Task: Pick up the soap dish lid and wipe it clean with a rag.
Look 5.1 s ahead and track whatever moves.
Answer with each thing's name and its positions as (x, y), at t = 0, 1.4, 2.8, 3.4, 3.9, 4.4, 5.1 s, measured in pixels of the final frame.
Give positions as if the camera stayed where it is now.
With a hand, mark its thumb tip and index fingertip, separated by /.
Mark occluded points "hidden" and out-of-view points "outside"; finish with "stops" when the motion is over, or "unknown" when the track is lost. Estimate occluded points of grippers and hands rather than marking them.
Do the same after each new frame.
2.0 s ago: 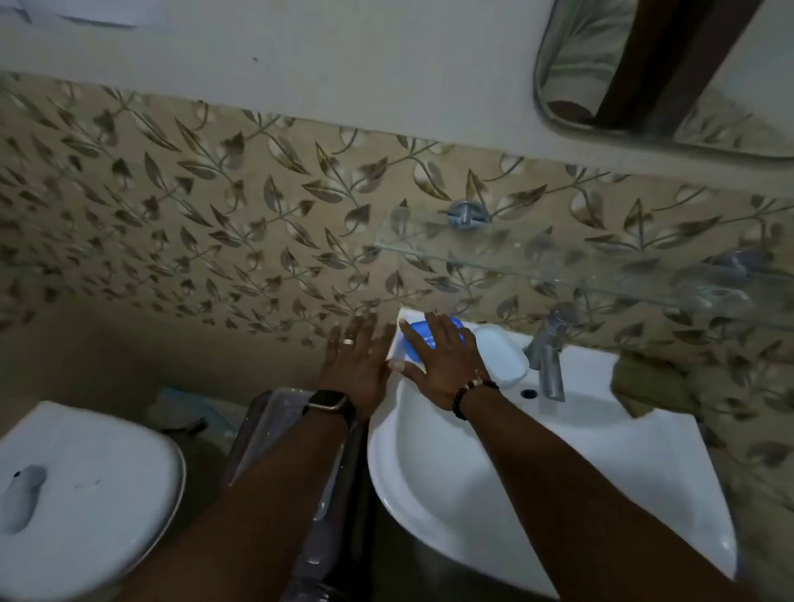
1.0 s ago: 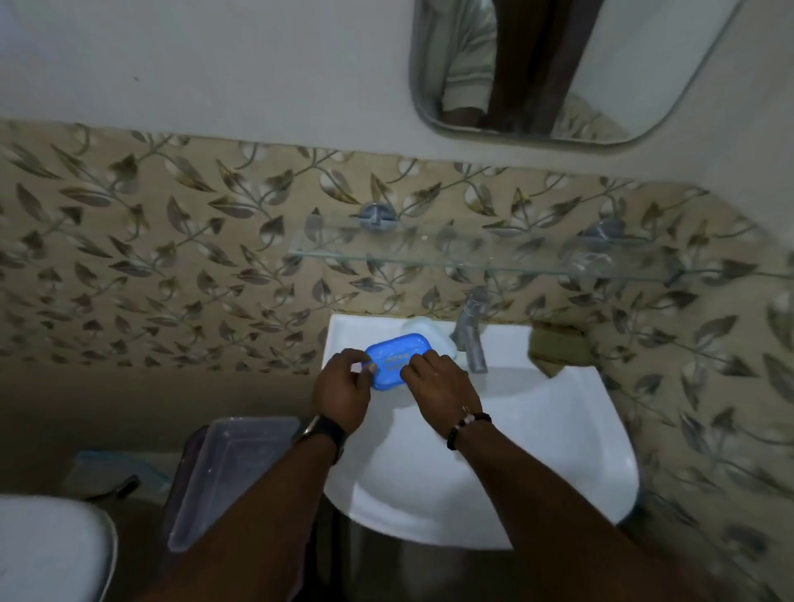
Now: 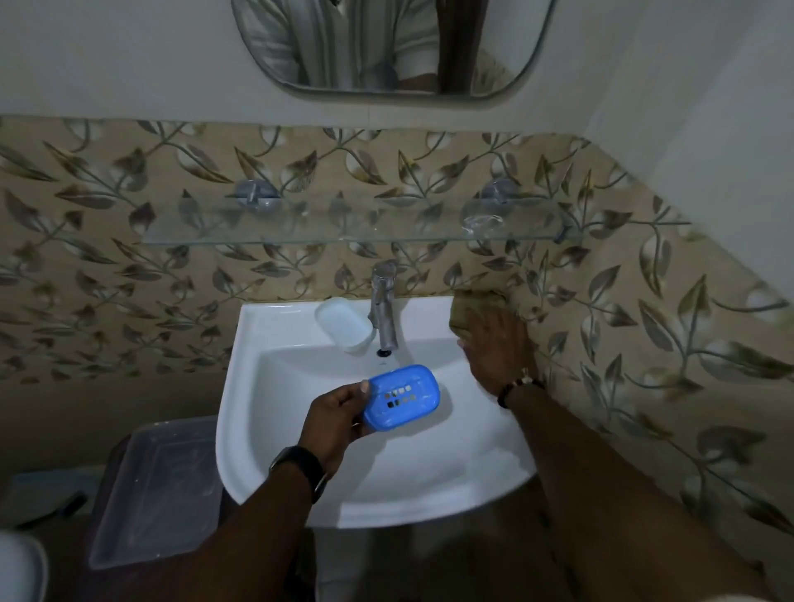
blue slotted soap dish half: (401, 397) (386, 402) (366, 379) (377, 371) (352, 382) (357, 386) (386, 406)
olive green rag: (476, 312) (413, 370) (380, 387) (357, 386) (369, 399) (385, 392) (394, 363)
left hand: (367, 385)/(379, 390) (368, 375)/(381, 387) (337, 363)/(347, 373) (338, 364)/(350, 374) (322, 356)/(333, 364) (337, 365)/(346, 375) (380, 388)/(385, 387)
right hand: (467, 345)/(471, 316) (421, 400)/(404, 389) (380, 410)/(360, 394) (361, 421)/(336, 403) (365, 409)/(363, 400) (387, 407)/(370, 386) (405, 376)/(380, 351)

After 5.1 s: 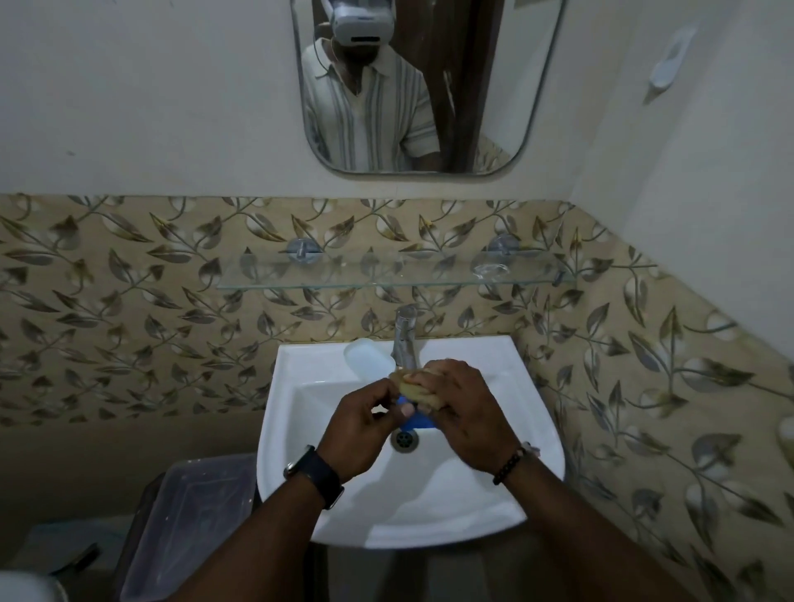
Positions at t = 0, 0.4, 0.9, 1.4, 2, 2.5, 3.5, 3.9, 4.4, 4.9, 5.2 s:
blue slotted soap dish half: (416, 416) (442, 376) (438, 421) (440, 394) (423, 383) (424, 368) (409, 382) (408, 367) (436, 392) (429, 383) (410, 392)
olive green rag: (418, 389) (459, 409) (456, 388) (476, 377) (426, 378) (409, 392) (431, 363) (444, 398) (463, 433) (461, 435) (448, 438)
left hand: (410, 402)/(414, 401) (411, 389)/(413, 385) (399, 377)/(419, 381) (410, 393)/(421, 400) (400, 382)/(414, 389) (385, 373)/(398, 378) (391, 379)/(402, 378) (376, 368)/(383, 356) (399, 415)/(419, 402) (392, 400)/(386, 370) (379, 398)/(387, 394)
right hand: (431, 391)/(410, 369) (476, 373)/(464, 357) (443, 397)/(437, 386) (465, 389)/(473, 359) (434, 409)/(414, 372) (421, 424)/(397, 389) (436, 392)/(422, 357) (440, 389)/(430, 385) (469, 368)/(446, 382) (464, 385)/(450, 401) (449, 386)/(440, 404)

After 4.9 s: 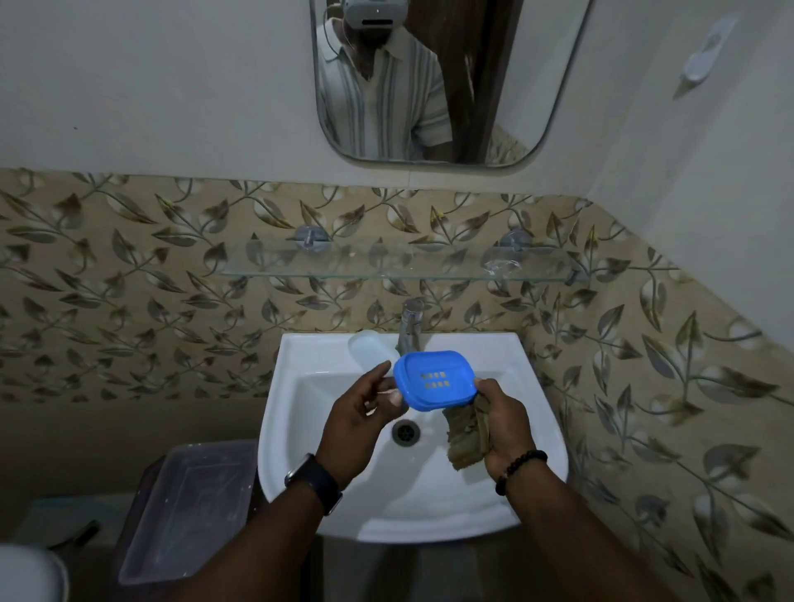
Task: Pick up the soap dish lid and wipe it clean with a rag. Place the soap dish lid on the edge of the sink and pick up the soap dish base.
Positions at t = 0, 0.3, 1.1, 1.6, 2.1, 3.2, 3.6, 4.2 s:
blue slotted soap dish half: (435, 380) (416, 388) (311, 359) stops
olive green rag: (466, 433) (454, 436) (457, 434) (456, 438) (459, 436) (483, 366) (489, 356) (479, 339)
left hand: (398, 396)/(393, 365) (385, 393)/(393, 389) (289, 360)/(292, 369) (303, 357)/(282, 359) (315, 364)/(301, 361) (467, 344)/(469, 352) (483, 369)/(490, 359) (491, 349)/(498, 334)
right hand: (472, 383)/(457, 399) (456, 384)/(446, 401) (452, 381)/(440, 396) (447, 383)/(436, 402) (454, 382)/(442, 401) (505, 361)/(508, 358) (503, 374)/(504, 364) (497, 351)/(492, 330)

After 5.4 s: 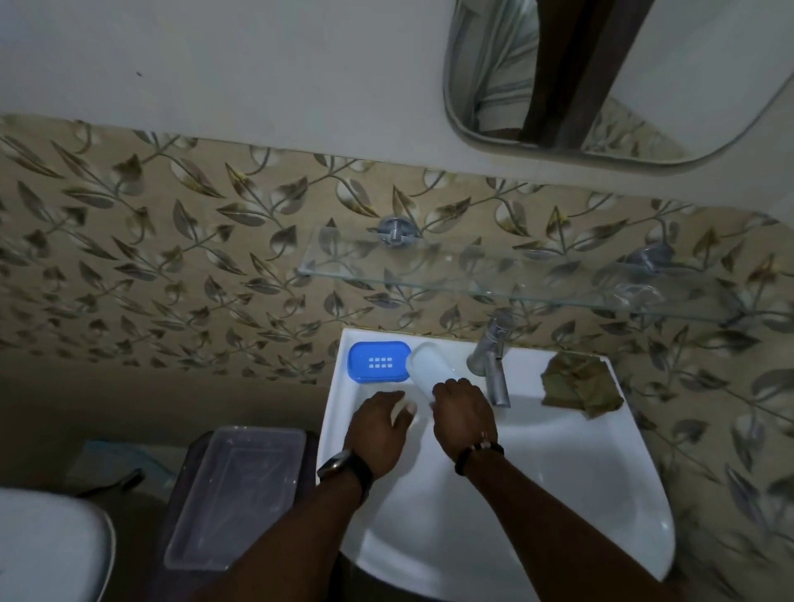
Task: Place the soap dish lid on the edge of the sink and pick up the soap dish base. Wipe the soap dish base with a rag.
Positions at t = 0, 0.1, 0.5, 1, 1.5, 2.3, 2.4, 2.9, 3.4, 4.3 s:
white soap dish half: (432, 370) (426, 376) (435, 402) (473, 403) (500, 422) (517, 424) (519, 424) (557, 415) (534, 411) (491, 404)
olive green rag: (581, 384) (581, 384) (581, 384) (581, 384) (581, 384) (564, 385) (566, 388) (510, 417) (509, 416) (496, 410)
left hand: (410, 403)/(402, 391) (412, 398)/(395, 385) (436, 410)/(418, 383) (469, 398)/(458, 389) (474, 406)/(480, 408) (491, 407)/(502, 406) (493, 408)/(504, 408) (514, 429)/(527, 421) (481, 412)/(495, 415) (464, 404)/(478, 410)
right hand: (438, 403)/(437, 400) (431, 409)/(433, 406) (451, 433)/(444, 438) (499, 438)/(487, 440) (582, 440)/(571, 411) (585, 401)/(567, 373) (591, 400)/(574, 379) (526, 451)/(504, 434) (493, 454)/(495, 415) (495, 460)/(493, 406)

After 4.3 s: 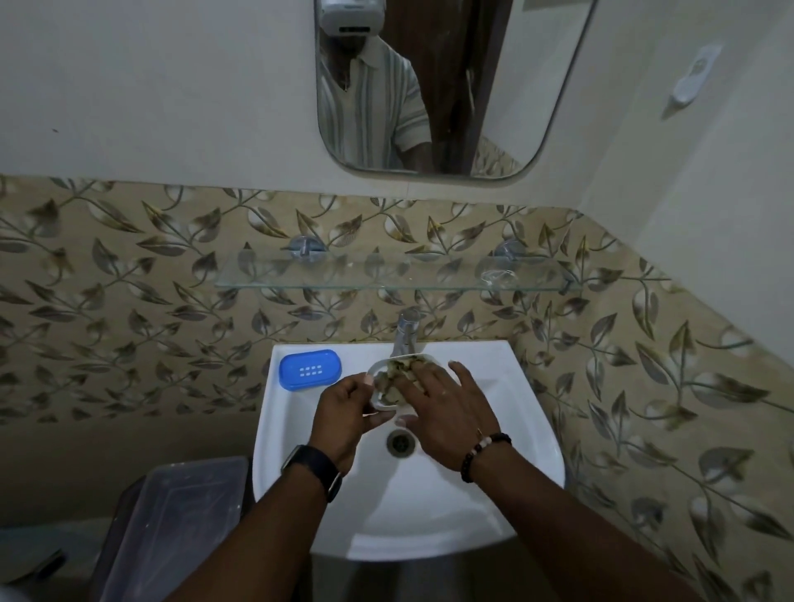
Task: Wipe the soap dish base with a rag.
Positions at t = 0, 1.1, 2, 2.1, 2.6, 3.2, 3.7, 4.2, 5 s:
white soap dish half: (399, 380) (420, 401) (434, 365) (435, 361) (443, 342) (426, 358) (436, 372) (424, 372) (440, 385)
olive green rag: (398, 379) (434, 383) (410, 382) (414, 377) (446, 385) (453, 395) (474, 353) (445, 372) (480, 374)
left hand: (372, 378)/(385, 383) (405, 377)/(397, 393) (396, 369)/(413, 371) (399, 364)/(412, 372) (402, 359)/(423, 355) (402, 357)/(408, 373) (415, 364)/(418, 373) (432, 384)/(431, 392) (414, 377)/(415, 358)
right hand: (402, 420)/(396, 377) (439, 387)/(420, 366) (411, 407)/(406, 365) (423, 391)/(415, 356) (460, 351)/(451, 335) (456, 356)/(444, 346) (459, 350)/(454, 350) (446, 386)/(446, 350) (473, 387)/(474, 359)

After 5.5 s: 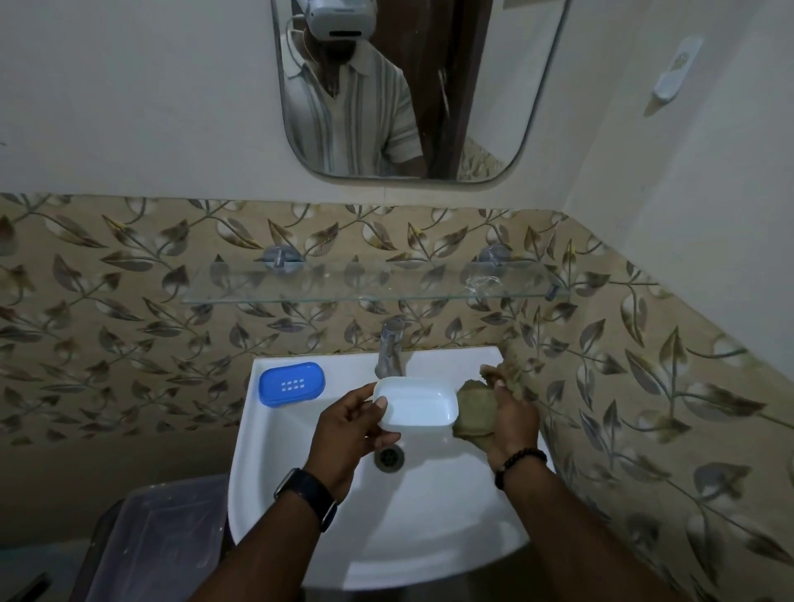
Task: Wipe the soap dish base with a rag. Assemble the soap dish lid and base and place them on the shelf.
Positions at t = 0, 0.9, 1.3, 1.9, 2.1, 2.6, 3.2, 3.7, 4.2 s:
blue slotted soap dish half: (292, 384) (292, 384) (292, 384) (292, 384) (292, 384) (292, 384) (292, 383) (299, 363) (306, 420)
white soap dish half: (417, 405) (415, 393) (419, 386) (400, 401) (368, 418) (255, 455) (224, 456) (245, 432) (268, 402)
olive green rag: (478, 408) (469, 363) (476, 356) (471, 365) stops
left hand: (383, 402)/(384, 387) (383, 386)/(381, 372) (388, 383)/(385, 368) (365, 398)/(364, 384) (331, 419)/(332, 402) (212, 468)/(217, 447) (176, 472)/(181, 450) (211, 449)/(210, 430) (262, 427)/(252, 400)
right hand: (493, 385)/(484, 378) (481, 368)/(476, 348) (455, 382)/(466, 352) (455, 345)/(472, 320) (416, 352)/(427, 314) (300, 374)/(293, 327) (304, 395)/(283, 375) (328, 366)/(307, 342) (324, 400)/(302, 379)

